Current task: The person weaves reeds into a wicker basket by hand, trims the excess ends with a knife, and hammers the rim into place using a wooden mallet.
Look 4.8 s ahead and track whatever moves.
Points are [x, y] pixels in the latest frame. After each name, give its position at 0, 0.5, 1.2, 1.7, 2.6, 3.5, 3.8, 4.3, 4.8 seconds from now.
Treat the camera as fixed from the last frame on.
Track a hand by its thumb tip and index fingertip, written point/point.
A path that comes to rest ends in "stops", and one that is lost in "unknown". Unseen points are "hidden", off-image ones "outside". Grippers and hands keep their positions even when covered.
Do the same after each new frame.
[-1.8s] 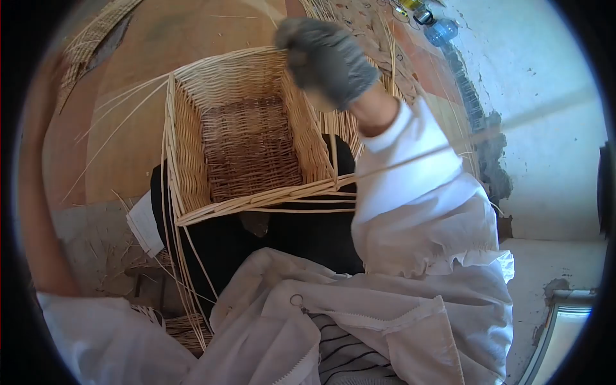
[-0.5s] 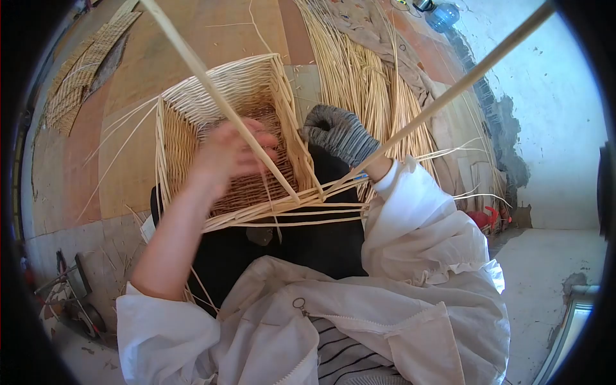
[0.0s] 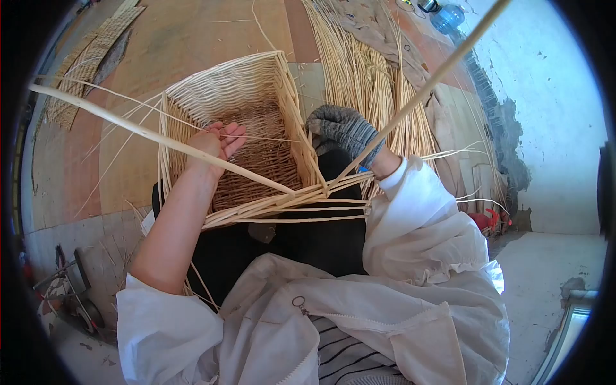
rectangular wicker basket: [239, 141] [240, 140] [223, 141] [213, 164] [226, 137] [232, 143] [237, 147] [240, 147] [236, 153]
left hand: [214, 127]/[221, 124] [208, 133]/[217, 130] [271, 178]/[271, 169] [293, 217]/[286, 216] [288, 224]/[268, 137] [306, 192]/[305, 172] [307, 189]/[306, 175] [308, 182]/[305, 173] [302, 192]/[300, 179]
right hand: [313, 119]/[308, 123] [313, 118]/[307, 129] [345, 148]/[332, 138] [461, 153]/[455, 142] [349, 129]/[329, 119] [300, 91]/[297, 94] [302, 94]/[300, 95] [321, 90]/[317, 87] [330, 204]/[318, 162]

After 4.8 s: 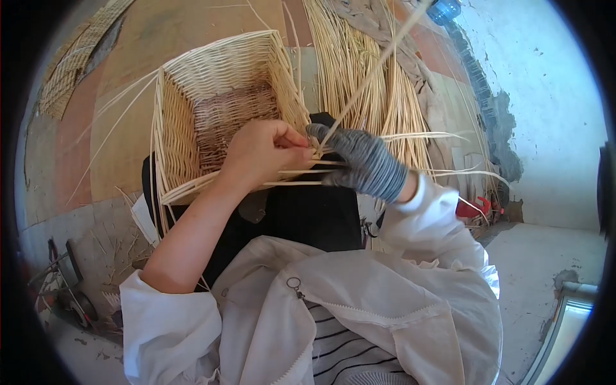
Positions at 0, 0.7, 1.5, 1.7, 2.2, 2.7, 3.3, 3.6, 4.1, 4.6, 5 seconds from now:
rectangular wicker basket: [231, 117] [234, 112] [241, 106] [240, 106] [231, 105] [218, 71] [178, 66] [168, 79] [173, 75] [199, 135] [249, 117]
left hand: [298, 158]/[297, 146] [298, 159]/[292, 145] [303, 145]/[295, 143] [297, 146]/[292, 145] [298, 138]/[294, 120] [278, 65]/[260, 49] [276, 42]/[242, 32] [290, 91]/[253, 79] [295, 118]/[260, 100] [259, 221]/[256, 207] [277, 147]/[281, 137]
right hand: [328, 171]/[316, 126] [311, 166]/[323, 140] [311, 164]/[312, 134] [315, 165]/[313, 135] [314, 143]/[308, 106] [286, 71]/[278, 28] [269, 24]/[272, 7] [248, 36]/[260, 14] [262, 61]/[269, 15] [288, 194]/[293, 133] [311, 172]/[317, 131]

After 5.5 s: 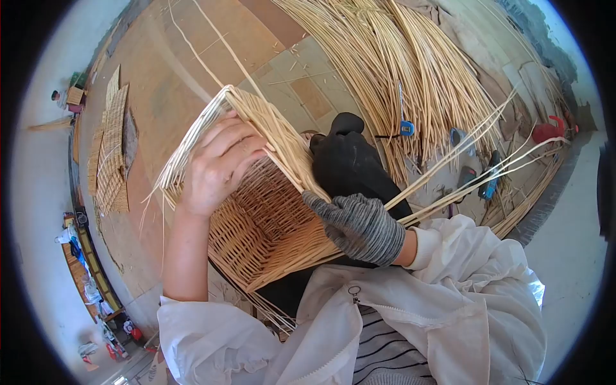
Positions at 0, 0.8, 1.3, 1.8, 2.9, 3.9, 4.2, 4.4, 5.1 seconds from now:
rectangular wicker basket: [248, 191] [241, 192] [241, 191] [240, 200] [236, 192] [233, 193] [242, 198] [245, 193] [259, 177]
left hand: [262, 153]/[264, 143] [271, 239]/[276, 218] [271, 163]/[265, 155] [275, 190]/[269, 171] [273, 210]/[278, 192] [278, 185]/[279, 177] [285, 206]/[293, 169] [288, 205]/[296, 171] [315, 202]/[318, 183]
right hand: [333, 226]/[309, 192] [323, 222]/[304, 185] [327, 217]/[295, 181] [295, 163]/[256, 147] [279, 152]/[270, 149] [265, 134]/[246, 111] [335, 250]/[335, 215] [333, 243]/[338, 213] [342, 238]/[341, 209]

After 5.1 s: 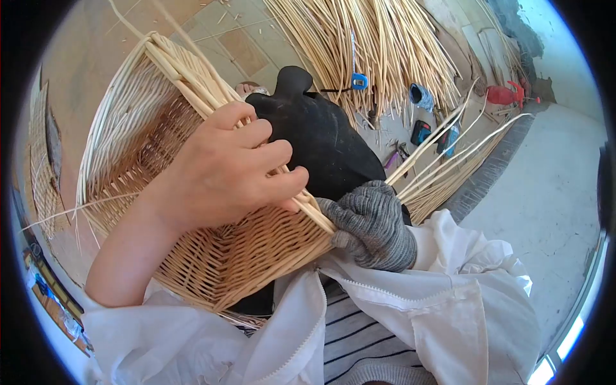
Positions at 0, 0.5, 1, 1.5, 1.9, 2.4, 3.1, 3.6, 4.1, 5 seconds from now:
rectangular wicker basket: [200, 178] [201, 199] [196, 254] [208, 242] [198, 255] [200, 226] [222, 212] [223, 200] [213, 203] [230, 204]
left hand: [294, 206]/[293, 176] [285, 263]/[260, 209] [319, 247]/[303, 252] [318, 238]/[302, 245] [326, 251]/[305, 256] [328, 253]/[325, 250] [269, 188]/[269, 176] [238, 167]/[226, 158] [286, 200]/[270, 175] [267, 183]/[262, 171]
right hand: [331, 240]/[323, 203] [308, 231]/[323, 201] [364, 237]/[346, 211] [403, 198]/[389, 189] [377, 255]/[365, 258] [312, 215]/[311, 200] [317, 211]/[304, 188] [314, 208]/[293, 178] [309, 204]/[288, 182] [321, 213]/[305, 191]

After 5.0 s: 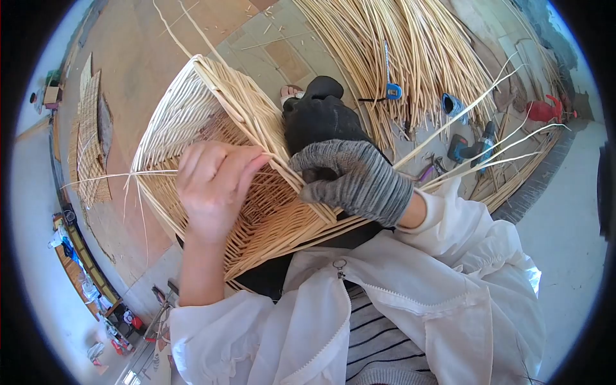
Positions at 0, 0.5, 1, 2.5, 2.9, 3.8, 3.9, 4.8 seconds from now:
rectangular wicker basket: [229, 173] [244, 154] [271, 118] [218, 165] [221, 153] [239, 150] [240, 149] [243, 142]
black-bladed knife with wooden handle: [407, 125] [407, 125] hidden [268, 229] [261, 231] [214, 211] [210, 209] [236, 225]
left hand: [263, 163]/[255, 150] [268, 164]/[263, 148] [275, 158]/[268, 146] [239, 233]/[258, 208] [249, 251]/[242, 203] [227, 207]/[240, 177] [225, 197]/[243, 171] [254, 223]/[254, 176]
right hand: [305, 193]/[294, 173] [342, 222]/[335, 202] [392, 154]/[392, 150] [296, 160]/[289, 132] [308, 154]/[296, 130] [309, 154]/[299, 131] [310, 153]/[301, 131] [315, 151]/[305, 130]

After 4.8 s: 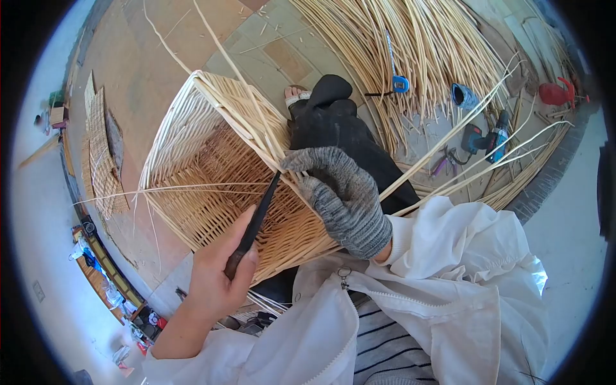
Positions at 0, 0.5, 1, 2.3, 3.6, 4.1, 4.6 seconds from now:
rectangular wicker basket: [233, 181] [228, 189] [225, 193] [219, 195] [217, 177] [209, 166] [210, 179]
black-bladed knife with wooden handle: [248, 236] [238, 243] [263, 215] [237, 194] [241, 184] [239, 182] [241, 177]
left hand: [254, 255]/[251, 210] [240, 261]/[244, 215] [249, 272]/[247, 221] [267, 190]/[253, 174] [275, 180]/[259, 169] [272, 180]/[259, 168] [270, 174]/[258, 165]
right hand: [307, 182]/[295, 159] [279, 208]/[271, 179] [276, 190]/[286, 157] [302, 214]/[310, 195] [284, 153]/[269, 143] [282, 147]/[270, 140] [286, 121]/[274, 119]

